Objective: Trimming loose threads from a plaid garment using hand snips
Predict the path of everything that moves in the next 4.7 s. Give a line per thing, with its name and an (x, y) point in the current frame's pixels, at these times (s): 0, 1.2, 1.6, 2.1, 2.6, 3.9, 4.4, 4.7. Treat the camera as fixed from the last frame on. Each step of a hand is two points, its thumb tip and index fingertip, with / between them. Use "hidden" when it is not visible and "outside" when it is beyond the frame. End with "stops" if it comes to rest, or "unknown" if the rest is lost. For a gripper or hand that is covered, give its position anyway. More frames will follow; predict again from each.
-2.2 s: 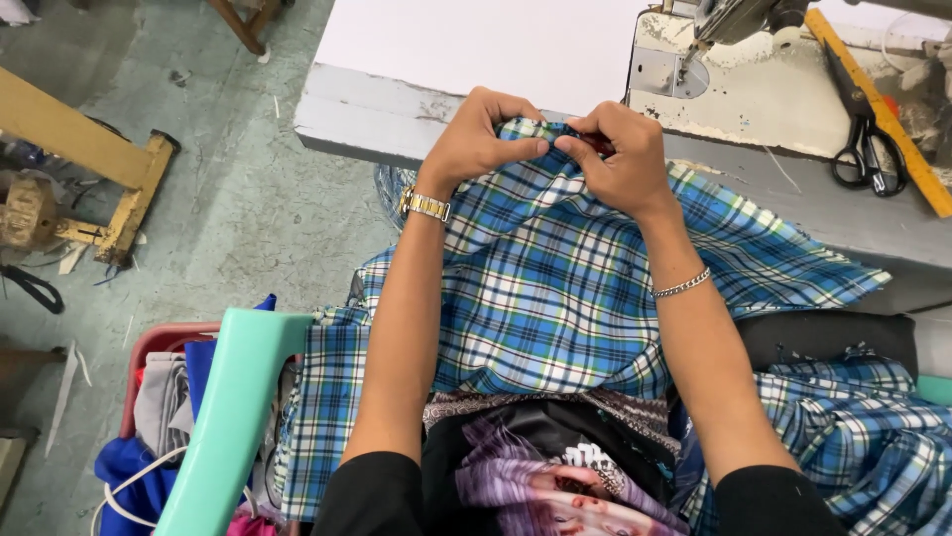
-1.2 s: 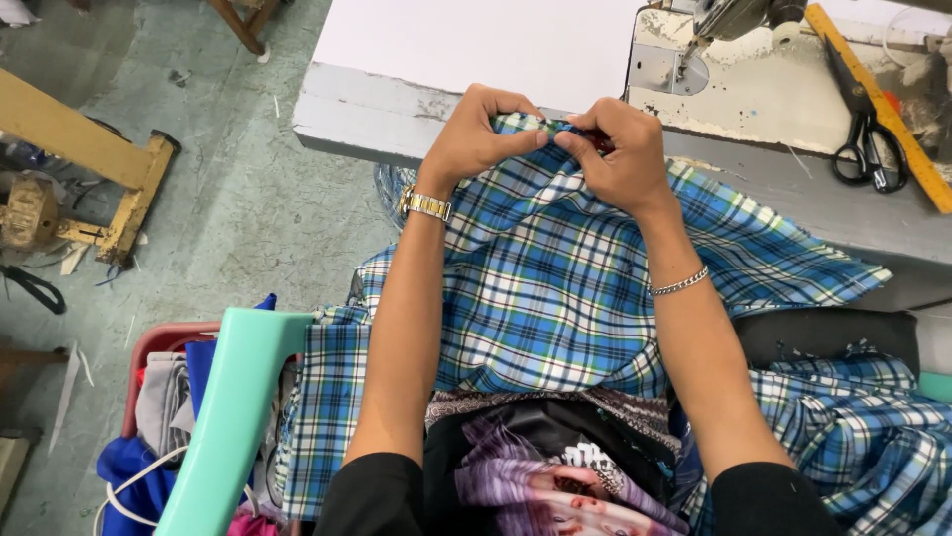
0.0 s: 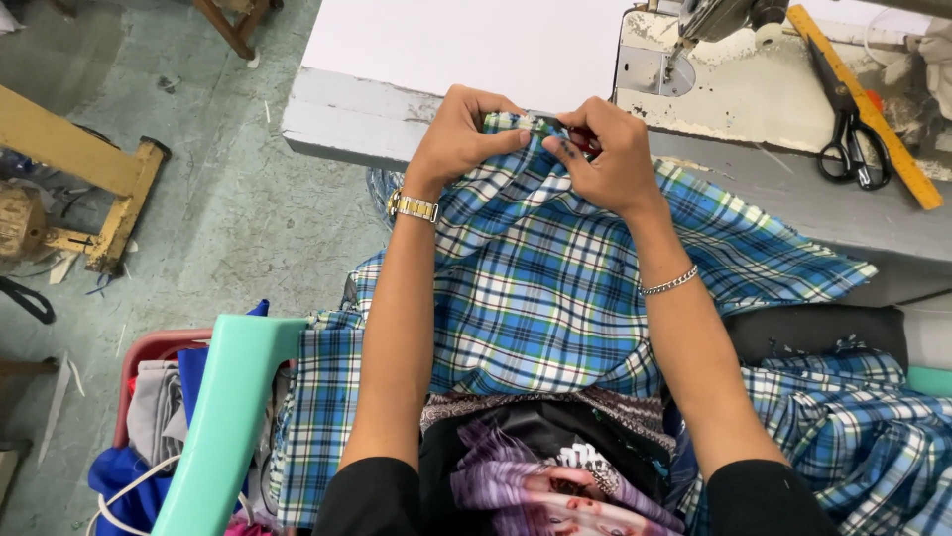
left hand: (536, 128)/(527, 142) (542, 144)/(534, 147) (543, 143)/(531, 151) (543, 148)/(535, 149) (546, 147)/(487, 154) (548, 150)/(487, 150) (548, 139)/(484, 146) (552, 143)/(485, 143)

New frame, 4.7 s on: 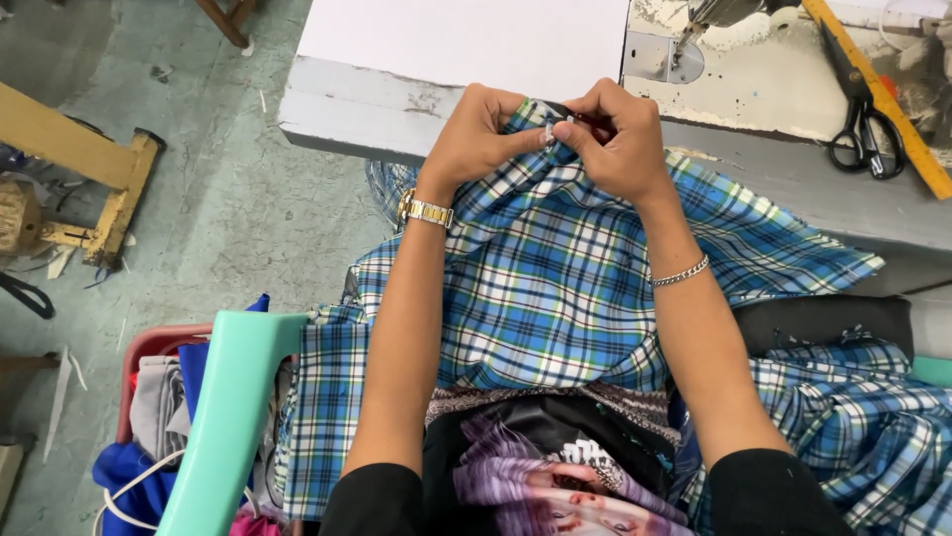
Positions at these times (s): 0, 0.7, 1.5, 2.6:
red-handled thread snips: (582, 121) (584, 124) (588, 123) (605, 95)
left hand: (559, 133)/(490, 133) (563, 129)/(507, 145) (569, 138)/(509, 144) (565, 132)/(523, 156)
right hand: (554, 122)/(571, 121) (553, 122)/(573, 128) (552, 121)/(570, 128) (590, 96)/(595, 93)

